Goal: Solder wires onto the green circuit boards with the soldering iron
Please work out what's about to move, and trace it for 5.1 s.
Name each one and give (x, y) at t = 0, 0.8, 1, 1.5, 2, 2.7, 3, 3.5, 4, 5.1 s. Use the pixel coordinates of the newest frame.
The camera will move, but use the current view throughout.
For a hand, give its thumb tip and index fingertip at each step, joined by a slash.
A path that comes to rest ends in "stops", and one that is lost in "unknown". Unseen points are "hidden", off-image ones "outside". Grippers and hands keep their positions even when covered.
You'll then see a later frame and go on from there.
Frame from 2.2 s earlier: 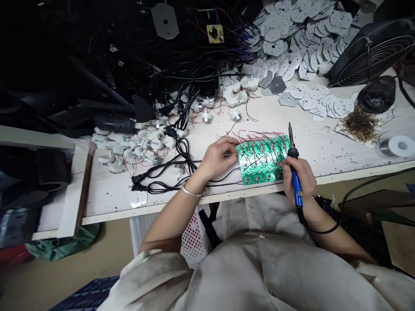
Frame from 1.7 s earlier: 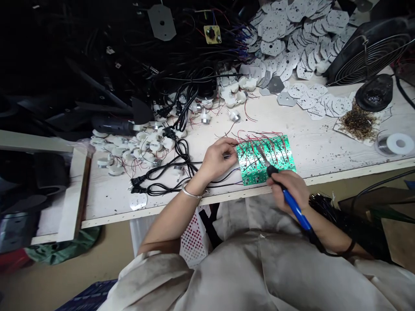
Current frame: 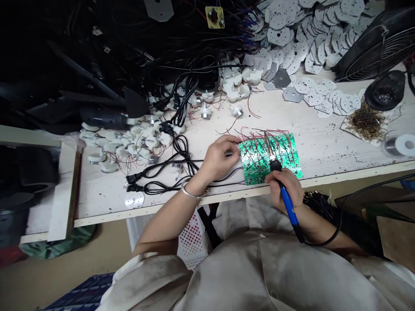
blue soldering iron: (283, 188) (282, 187) (282, 188) (286, 185) (311, 185) (276, 188) (276, 187) (274, 187) (280, 188) (282, 187)
right hand: (272, 183)/(272, 173) (271, 182)/(271, 172) (271, 181)/(270, 173) (277, 179)/(278, 170) (297, 178)/(302, 169) (267, 185)/(262, 175) (265, 183)/(261, 174) (263, 183)/(259, 175) (269, 183)/(266, 173) (272, 184)/(270, 173)

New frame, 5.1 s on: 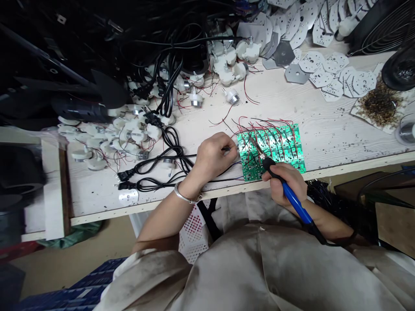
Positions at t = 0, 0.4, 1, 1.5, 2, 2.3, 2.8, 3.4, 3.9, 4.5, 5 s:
right hand: (272, 179)/(270, 168) (271, 180)/(270, 168) (272, 179)/(270, 167) (272, 180)/(269, 168) (265, 177)/(261, 169) (264, 177)/(260, 170) (264, 177)/(259, 169) (273, 178)/(270, 166) stops

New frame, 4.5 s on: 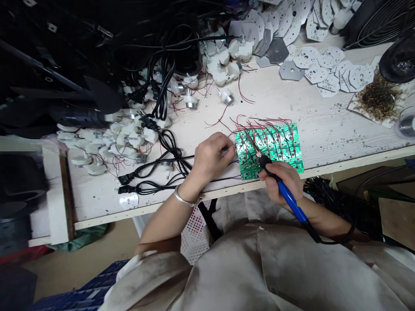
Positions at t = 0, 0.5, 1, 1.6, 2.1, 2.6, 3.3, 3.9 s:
black power cord with plug: (157, 162) (157, 163) (154, 163) (143, 165) (140, 167) (140, 167) (145, 166) (147, 164)

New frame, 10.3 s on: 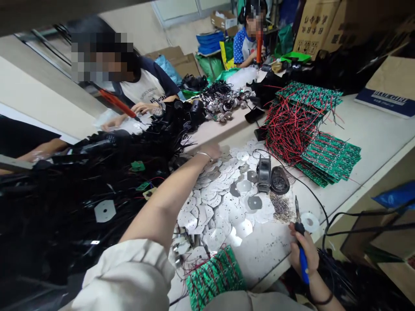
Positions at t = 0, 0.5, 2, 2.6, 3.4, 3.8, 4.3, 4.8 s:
blue soldering iron: (302, 246) (302, 244) (301, 251) (301, 247) (301, 244) (306, 245) (259, 302) outside
green circuit board panel with red wires: (215, 278) (215, 278) (215, 278) (215, 278) (215, 278) (215, 278) (215, 278) (223, 290)
black fan with wire grille: (264, 175) (264, 175) (261, 171) (261, 164) (250, 154) (253, 159) stops
left hand: (226, 152)/(223, 148) (254, 162)/(254, 148) (275, 175)/(257, 172) (256, 165)/(251, 160) (247, 153)/(244, 148) (236, 171)/(232, 155) outside/(184, 303) (192, 296)/(200, 289)
right hand: (292, 241)/(294, 233) (292, 243)/(293, 234) (293, 244)/(292, 239) (292, 242)/(292, 236) (292, 241)/(294, 233) (296, 238)/(299, 232) (252, 295)/(247, 292) (235, 301)/(223, 304)

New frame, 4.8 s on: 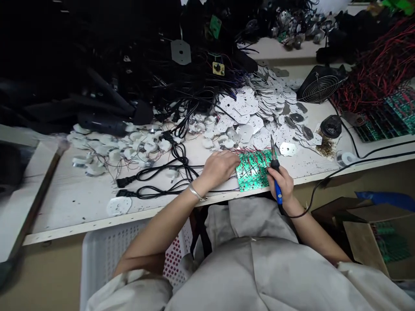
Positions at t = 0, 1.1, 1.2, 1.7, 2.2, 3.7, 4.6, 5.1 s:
blue soldering iron: (276, 177) (275, 180) (276, 180) (275, 180) (278, 179) (286, 181) (269, 192) (264, 205)
left hand: (235, 160)/(237, 162) (232, 168)/(232, 169) (226, 166)/(226, 168) (231, 166)/(231, 170) (251, 149)/(259, 141) (229, 142)/(229, 141) (253, 184)/(254, 184) (246, 199)/(244, 200)
right hand: (269, 175)/(267, 168) (267, 175)/(264, 170) (267, 175)/(265, 169) (268, 177)/(265, 171) (270, 176)/(269, 169) (275, 177)/(277, 170) (257, 183)/(253, 181) (250, 197)/(250, 198)

